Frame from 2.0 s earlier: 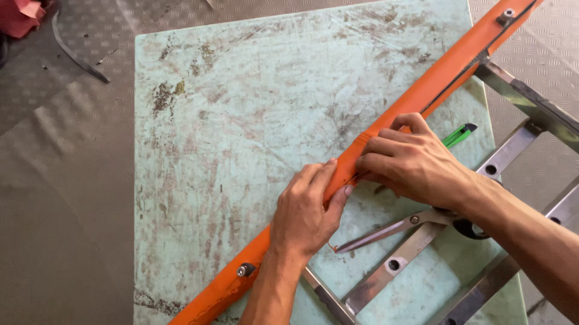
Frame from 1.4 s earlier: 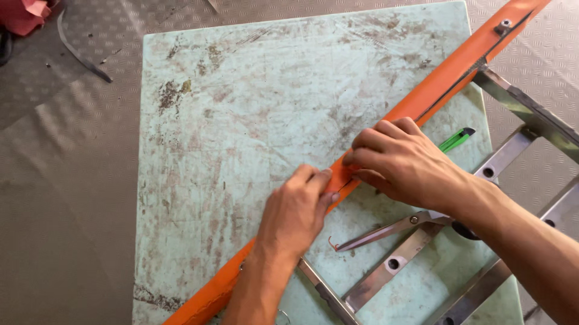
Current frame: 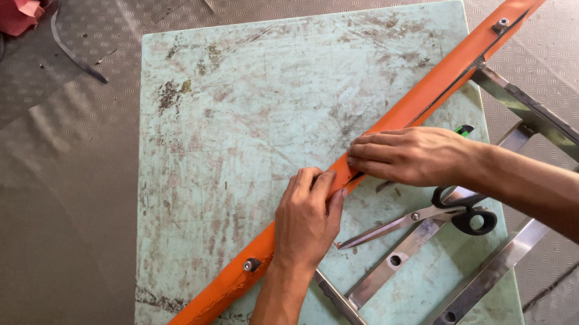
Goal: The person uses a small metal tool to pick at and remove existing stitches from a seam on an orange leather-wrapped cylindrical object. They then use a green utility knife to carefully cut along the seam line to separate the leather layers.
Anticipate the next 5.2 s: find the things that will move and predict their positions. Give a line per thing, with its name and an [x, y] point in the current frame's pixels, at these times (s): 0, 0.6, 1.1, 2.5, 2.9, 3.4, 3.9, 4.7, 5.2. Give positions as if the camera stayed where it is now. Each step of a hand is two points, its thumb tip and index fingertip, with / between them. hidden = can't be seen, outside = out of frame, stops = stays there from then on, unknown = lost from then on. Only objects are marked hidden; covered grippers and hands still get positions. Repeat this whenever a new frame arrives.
metal frame with orange leather-wrapped bar: [364, 152] [367, 150] [363, 146] [367, 150] [365, 151] [376, 149] stops
left hand: [343, 193]/[333, 173] [336, 187]/[338, 183] [333, 184]/[331, 176] [344, 200]/[338, 190] [337, 204]/[339, 197] [368, 199]/[338, 157] [393, 176]/[360, 140] [386, 158]/[367, 134] [374, 151]/[375, 143]
right hand: [379, 170]/[355, 159] [360, 173]/[352, 159] [349, 172]/[342, 165] [362, 189]/[358, 179] [358, 187]/[356, 179] [399, 155]/[385, 139] [398, 158]/[383, 147] [404, 164]/[395, 148] [400, 167]/[390, 156]

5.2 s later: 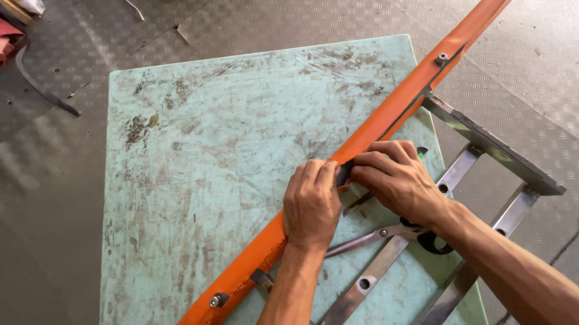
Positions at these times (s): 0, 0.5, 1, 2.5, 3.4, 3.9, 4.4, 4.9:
metal frame with orange leather-wrapped bar: [337, 164] [333, 160] [334, 165] [334, 168] [334, 167] [334, 173] [324, 174] [326, 176]
left hand: [335, 168]/[334, 160] [341, 175]/[338, 162] [340, 178]/[339, 168] [350, 177]/[345, 151] [352, 178]/[348, 150] [356, 179]/[349, 155] [362, 154]/[356, 140] [357, 152]/[357, 151]
right hand: [361, 182]/[350, 172] [354, 173]/[349, 164] [365, 163]/[359, 152] [410, 120]/[409, 106] [398, 138]/[391, 127] [392, 134]/[388, 115] [390, 138]/[381, 123] [391, 130]/[380, 122]

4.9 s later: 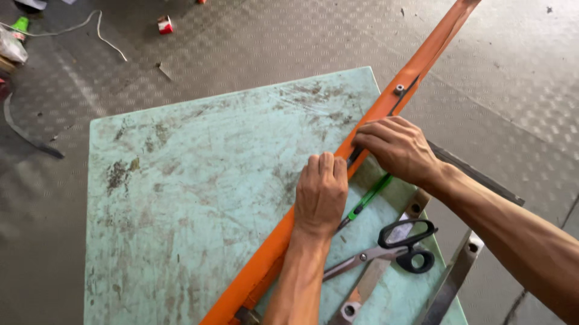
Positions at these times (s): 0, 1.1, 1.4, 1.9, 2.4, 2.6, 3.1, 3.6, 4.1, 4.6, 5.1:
metal frame with orange leather-wrapped bar: [313, 190] [326, 189] [327, 192] [324, 190] [321, 192] [320, 190] [322, 188] [321, 193] [320, 190] [316, 188] [317, 202]
black-handled scissors: [363, 256] [363, 256] [363, 256] [363, 256] [363, 256] [363, 256] [363, 256] [363, 256] [363, 256] [363, 256] [378, 249]
left hand: [339, 165]/[338, 164] [257, 237]/[251, 231] [264, 289]/[251, 259] [256, 284]/[245, 277] [249, 284]/[246, 280] [251, 287]/[246, 278] [268, 274]/[254, 264] [259, 274]/[258, 263] [263, 275]/[259, 266] [261, 273]/[258, 270] [248, 287]/[237, 274]
right hand: [367, 144]/[356, 137] [377, 239]/[367, 227] [312, 265]/[298, 249] [300, 267]/[271, 252] [276, 267]/[264, 259] [279, 262]/[264, 256] [288, 255]/[270, 248] [303, 237]/[286, 233] [301, 255]/[284, 243] [299, 261]/[284, 249] [344, 267]/[326, 251]

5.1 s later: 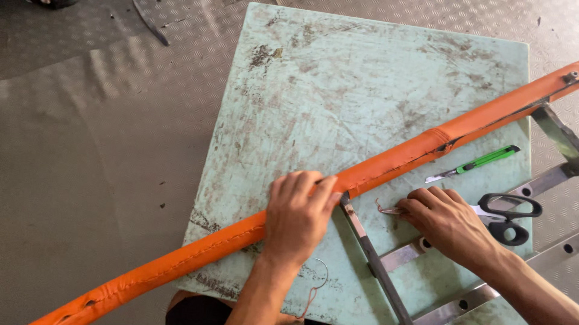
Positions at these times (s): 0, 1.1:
black-handled scissors: [469, 211] [458, 226]
left hand: [337, 194]/[331, 180] [343, 186]/[344, 185]
right hand: [410, 224]/[397, 204] [387, 218]/[383, 205]

